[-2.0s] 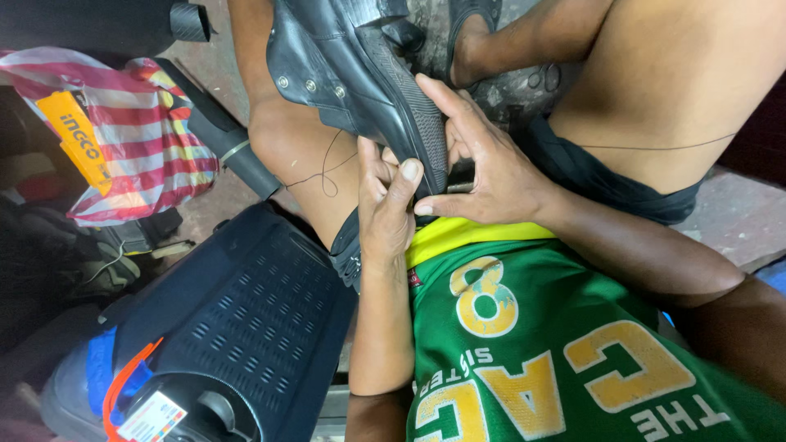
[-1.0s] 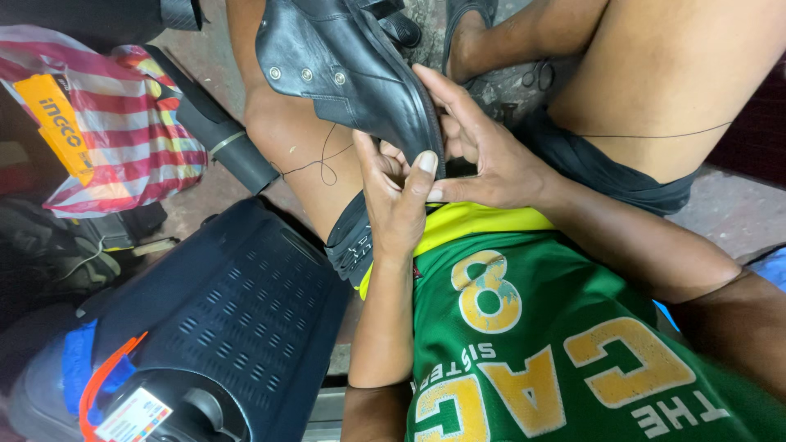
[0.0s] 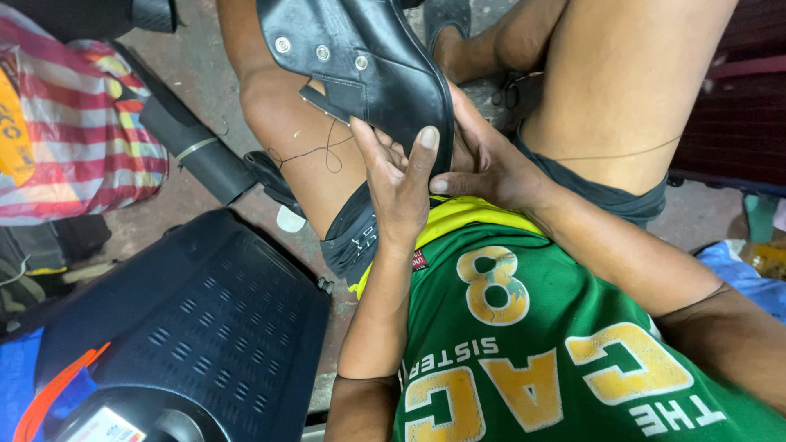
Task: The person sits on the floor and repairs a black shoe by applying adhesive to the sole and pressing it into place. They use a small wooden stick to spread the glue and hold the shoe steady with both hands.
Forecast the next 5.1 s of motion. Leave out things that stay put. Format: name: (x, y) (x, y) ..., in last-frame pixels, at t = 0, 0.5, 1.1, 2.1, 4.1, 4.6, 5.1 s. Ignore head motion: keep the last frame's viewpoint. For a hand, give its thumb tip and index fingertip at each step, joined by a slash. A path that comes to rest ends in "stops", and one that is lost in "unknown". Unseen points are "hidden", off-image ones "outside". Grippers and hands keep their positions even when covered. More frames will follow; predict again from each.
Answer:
black leather ankle boot: (368, 59) (393, 40) (414, 28) outside outside stops
left hand: (433, 131)/(387, 102) (453, 137)/(405, 69) (437, 94)/(421, 55) outside outside outside outside
right hand: (434, 199)/(427, 81) (438, 173)/(449, 66) outside outside unknown

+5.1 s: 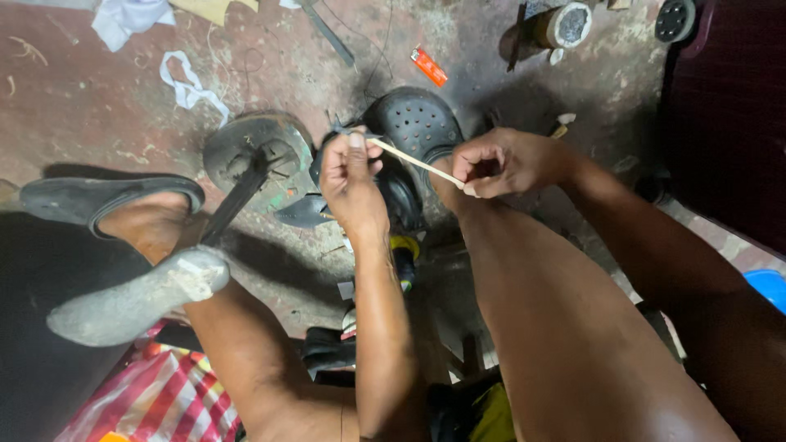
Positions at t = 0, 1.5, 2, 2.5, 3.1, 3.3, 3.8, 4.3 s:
thin wooden stick: (418, 163) (400, 224) (402, 248) (407, 259) (389, 338) (379, 384) (400, 429) outside
wide curved-blade cobbler's knife: hidden hidden hidden hidden (613, 28) (760, 195) outside outside
left hand: (355, 137)/(363, 136) (361, 168)/(390, 165) (384, 196)/(391, 171) (402, 264)/(410, 261) (352, 304)/(359, 286) (332, 358)/(337, 333) outside outside

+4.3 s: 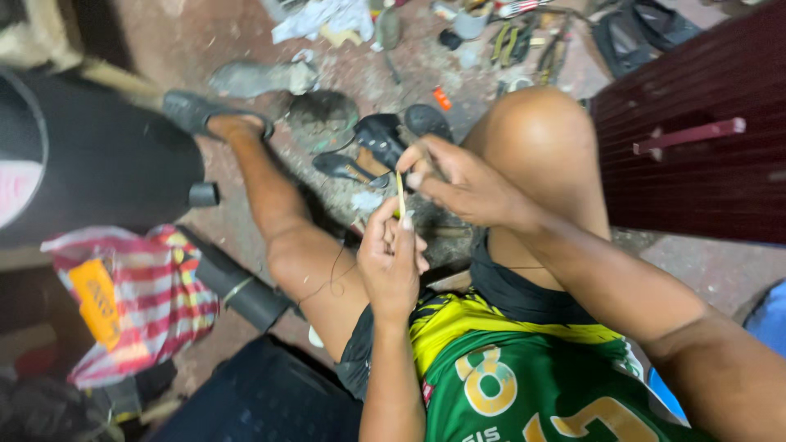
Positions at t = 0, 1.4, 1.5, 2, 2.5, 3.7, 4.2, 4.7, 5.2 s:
thin wooden stick: (402, 203) (373, 186) (373, 183) (377, 191) (376, 189) (382, 196) (383, 188) (389, 230) (409, 235)
wide curved-blade cobbler's knife: (430, 162) (389, 212) (389, 208) (398, 218) (392, 214) (399, 228) (396, 215) (394, 208) (415, 136)
left hand: (407, 222)/(402, 201) (390, 212)/(393, 209) (390, 213)/(397, 225) (400, 226)/(378, 196) (398, 224)/(416, 241) (406, 234)/(390, 207) (401, 231)/(415, 237) (400, 225)/(407, 224) (418, 255)/(400, 221)
right hand: (414, 184)/(405, 168) (425, 216)/(421, 197) (423, 210)/(421, 194) (424, 222)/(414, 195) (426, 216)/(416, 189) (429, 226)/(414, 199) (431, 218)/(415, 187) (430, 213)/(419, 189) (436, 158)/(442, 136)

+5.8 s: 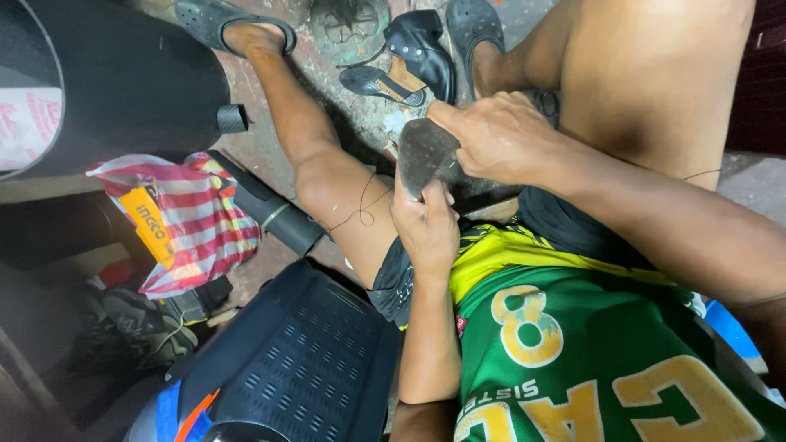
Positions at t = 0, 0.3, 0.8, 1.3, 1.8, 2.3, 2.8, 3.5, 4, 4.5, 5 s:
thin wooden stick: (420, 157) (418, 159) (431, 154) (433, 156) (428, 145) (423, 133) (430, 139) (397, 98) hidden hidden hidden
wide curved-blade cobbler's knife: (426, 151) (418, 127) (453, 52) (480, 27) (422, 145) (455, 65) (452, 69) (415, 134) (411, 129) (419, 154) (414, 145)
left hand: (433, 176)/(425, 150) (431, 172)/(421, 148) (436, 167)/(426, 131) (427, 166)/(434, 132) (423, 159)/(397, 123) (436, 152)/(414, 123) (428, 154)/(420, 119) (420, 155)/(421, 139) (418, 147)/(410, 127) (423, 160)/(428, 150) (419, 159)/(418, 146)
right hand: (462, 148)/(439, 114) (466, 126)/(451, 98) (434, 121)/(427, 120) (448, 68)/(456, 84) (459, 144)/(426, 94) (425, 113)/(430, 109) (430, 104)/(432, 100) (451, 142)/(445, 107) (448, 128)/(446, 101) (458, 144)/(442, 114) (454, 149)/(445, 111)

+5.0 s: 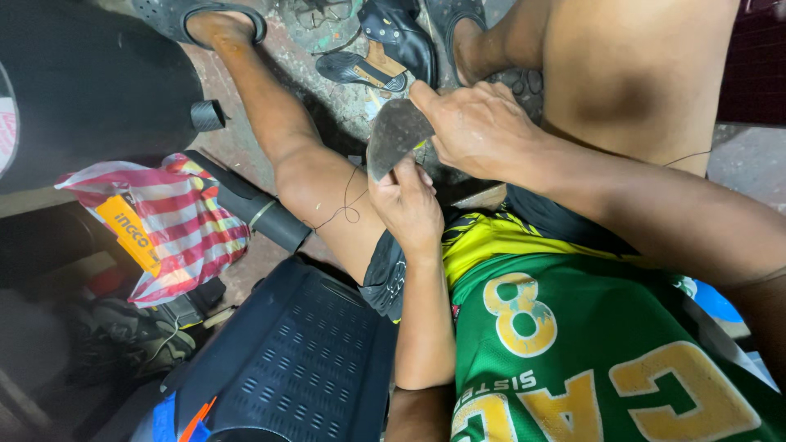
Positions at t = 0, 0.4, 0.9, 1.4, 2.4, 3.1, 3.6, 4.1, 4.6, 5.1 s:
thin wooden stick: hidden (425, 121) (416, 132) (407, 142) hidden (438, 131) (418, 132) (416, 135) (414, 137) (411, 139)
wide curved-blade cobbler's knife: (399, 133) (409, 55) (405, 127) (413, 104) (411, 138) (424, 22) (420, 43) (411, 127) (404, 134) (412, 101)
left hand: (406, 147)/(404, 134) (432, 153)/(422, 124) (408, 148)/(415, 143) (412, 151)/(405, 125) (418, 151)/(419, 139) (433, 150)/(420, 126) (423, 151)/(413, 121) (416, 148)/(425, 143) (413, 151)/(424, 149) (420, 152)/(412, 126)
right hand: (441, 134)/(429, 95) (439, 78)/(446, 46) (447, 127)/(429, 89) (447, 114)/(443, 77) (452, 134)/(438, 100) (448, 48)/(460, 32) (405, 108)/(407, 106) (450, 132)/(443, 103) (444, 139)/(438, 102) (447, 115)/(451, 83)

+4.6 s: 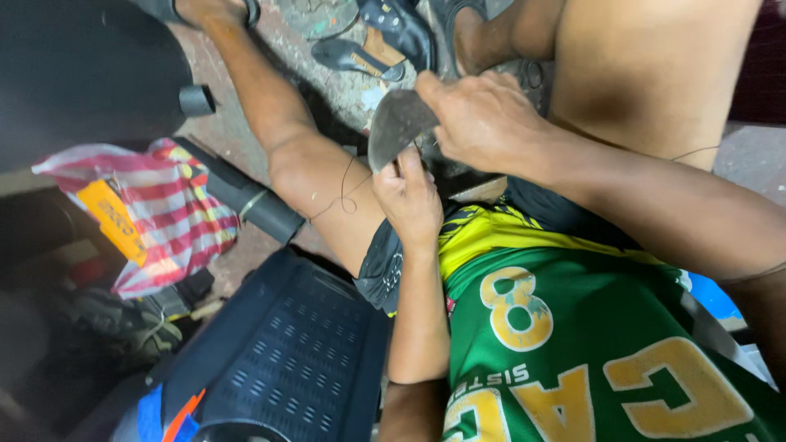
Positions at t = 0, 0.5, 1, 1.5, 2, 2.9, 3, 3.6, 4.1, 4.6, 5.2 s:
wide curved-blade cobbler's knife: (400, 123) (409, 89) (435, 37) (457, 18) (419, 123) (448, 42) (454, 28) (454, 27) (443, 31) (408, 104) (411, 71)
left hand: (409, 140)/(421, 139) (417, 141)/(409, 115) (422, 141)/(414, 112) (419, 145)/(410, 110) (420, 147)/(396, 108) (424, 142)/(410, 110) (420, 141)/(407, 107) (427, 138)/(404, 103) (424, 138)/(409, 106) (412, 136)/(419, 142) (424, 147)/(404, 113)
right hand: (442, 128)/(436, 91) (445, 104)/(449, 71) (414, 100)/(413, 94) (421, 59)/(426, 62) (459, 117)/(445, 84) (446, 39)/(452, 35) (437, 72)/(432, 83) (427, 66)/(419, 74) (420, 78)/(419, 81) (445, 123)/(443, 86) (447, 88)/(451, 47)

